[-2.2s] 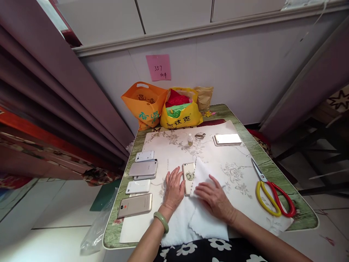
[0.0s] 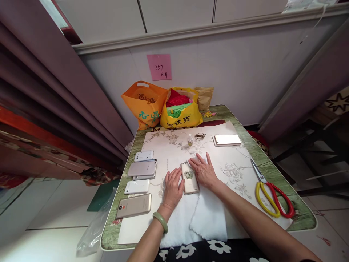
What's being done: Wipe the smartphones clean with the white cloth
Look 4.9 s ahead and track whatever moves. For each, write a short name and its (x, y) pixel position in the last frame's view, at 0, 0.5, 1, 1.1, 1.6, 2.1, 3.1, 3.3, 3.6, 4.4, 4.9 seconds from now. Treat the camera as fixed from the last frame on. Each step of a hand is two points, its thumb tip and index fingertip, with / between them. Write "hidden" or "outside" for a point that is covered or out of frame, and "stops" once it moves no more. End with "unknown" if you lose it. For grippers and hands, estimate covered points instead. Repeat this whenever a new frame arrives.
gold smartphone with ring holder: (190, 178) (188, 176) (190, 179) (190, 180) (190, 178) (190, 178) (213, 154) (224, 149) (226, 152) (228, 151) (228, 153)
white cloth: (208, 202) (208, 204) (208, 202) (207, 200) (210, 205) (216, 202) (210, 201) stops
right hand: (195, 169)/(188, 162) (200, 203)/(188, 194) (195, 169)/(185, 164) (191, 170)/(181, 166) (205, 184)/(200, 178) (224, 168)/(222, 166) (220, 147)/(218, 154) (232, 145)/(230, 148) (231, 147)/(230, 149) (234, 151)/(230, 147) (235, 157)/(232, 152)

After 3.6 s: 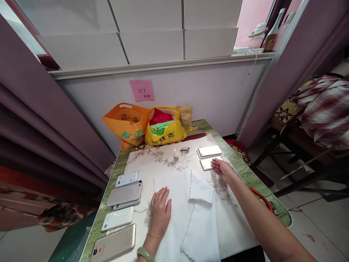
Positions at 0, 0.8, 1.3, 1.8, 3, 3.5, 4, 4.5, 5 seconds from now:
gold smartphone with ring holder: (210, 164) (212, 162) (212, 165) (214, 165) (214, 170) stops
rose-gold smartphone with white front: (124, 195) (124, 195) (124, 195) (124, 195) (124, 195) (128, 199) (129, 199) (174, 203) (174, 201)
left hand: (168, 200)/(170, 190) (168, 201)/(170, 191) (169, 201)/(170, 190) (169, 201)/(170, 190) (171, 207)/(173, 197) (116, 198)/(110, 196) (119, 197)/(114, 204) (169, 210)/(167, 214) (165, 207)/(165, 209)
right hand: (214, 158)/(213, 160) (217, 162)/(213, 158) (219, 168)/(216, 163) (218, 170)/(217, 168) (183, 202)/(182, 198) (183, 202)/(182, 202) (183, 202)/(182, 202) (187, 197)/(184, 194) (187, 195)/(184, 192)

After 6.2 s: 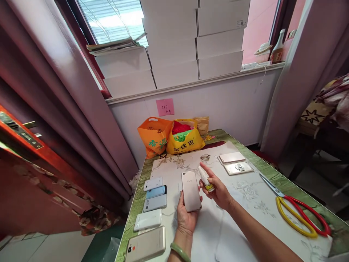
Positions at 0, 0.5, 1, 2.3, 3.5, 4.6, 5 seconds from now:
rose-gold smartphone with white front: (191, 191) (193, 195) (194, 195) (191, 195) (193, 195) stops
small spray bottle: (207, 180) (214, 192) (207, 189) (207, 203) (207, 205) (210, 186) (208, 211)
left hand: (184, 191)/(189, 185) (187, 194)/(192, 187) (187, 192)/(194, 189) (184, 193)/(192, 187) (186, 193)/(197, 189) stops
right hand: (208, 178)/(201, 164) (212, 185)/(203, 175) (204, 193)/(201, 179) (206, 208)/(201, 192) (207, 211)/(201, 196) (209, 190)/(206, 177) (208, 215)/(202, 201)

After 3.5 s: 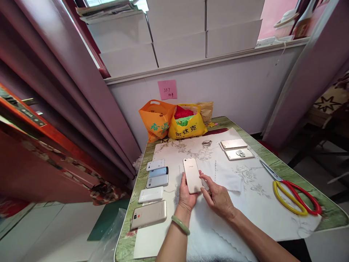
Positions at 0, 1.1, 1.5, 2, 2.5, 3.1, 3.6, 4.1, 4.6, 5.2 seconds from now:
small spray bottle: (205, 183) (210, 167) (206, 189) (207, 170) (211, 172) (212, 173) (204, 174) (205, 180) (207, 194) (206, 174)
left hand: (186, 173)/(196, 170) (188, 172)/(199, 171) (187, 173)/(197, 170) (187, 173)/(195, 170) (186, 174)/(194, 173) (183, 173)/(189, 167) (187, 175)/(192, 170) (188, 175)/(193, 170) (183, 173)/(190, 169) (189, 174)/(195, 170)
right hand: (205, 188)/(200, 176) (208, 171)/(206, 159) (205, 192)/(200, 181) (205, 174)/(202, 163) (208, 175)/(206, 164) (210, 177)/(208, 165) (203, 178)/(200, 165) (204, 185)/(200, 173) (206, 198)/(201, 186) (205, 177)/(201, 168)

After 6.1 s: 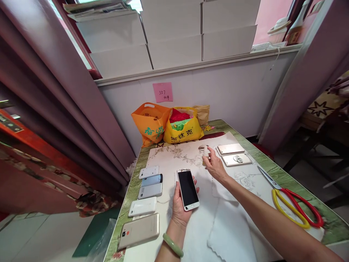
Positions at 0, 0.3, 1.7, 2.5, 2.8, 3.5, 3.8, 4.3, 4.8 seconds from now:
white cloth: (226, 213) (226, 213) (226, 213) (237, 230) (237, 231) (216, 219) (215, 214) (216, 214) (207, 213)
small spray bottle: (207, 154) (197, 154) stops
left hand: (180, 182)/(187, 176) (181, 182)/(187, 176) (178, 182)/(189, 178) (180, 182)/(188, 177) (180, 183)/(189, 177) (180, 182)/(194, 180) (180, 182)/(193, 180) (180, 183)/(191, 183) (178, 184)/(188, 183)
right hand: (205, 157)/(206, 149) (195, 155)/(196, 151) (221, 182)/(223, 183) (227, 194)/(226, 190) (227, 182)/(227, 185) (204, 195)/(198, 193) (199, 209)/(190, 205) (192, 198)/(186, 194) (190, 209)/(181, 205)

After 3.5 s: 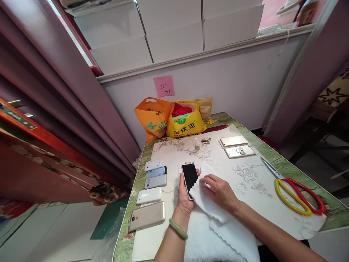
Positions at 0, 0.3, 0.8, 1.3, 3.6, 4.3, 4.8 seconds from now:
white cloth: (215, 202) (215, 198) (215, 197) (210, 196) (221, 208) (212, 203) (213, 195)
left hand: (183, 172)/(197, 171) (183, 172)/(196, 170) (183, 173)/(193, 173) (181, 174)/(191, 173) (190, 174)/(193, 174) (190, 175)/(188, 169) (192, 176)/(189, 169)
right hand: (206, 183)/(200, 182) (201, 196)/(192, 193) (195, 186)/(189, 183) (193, 196)/(184, 193) (208, 168)/(205, 168) (197, 185)/(198, 167) (192, 165)/(196, 151)

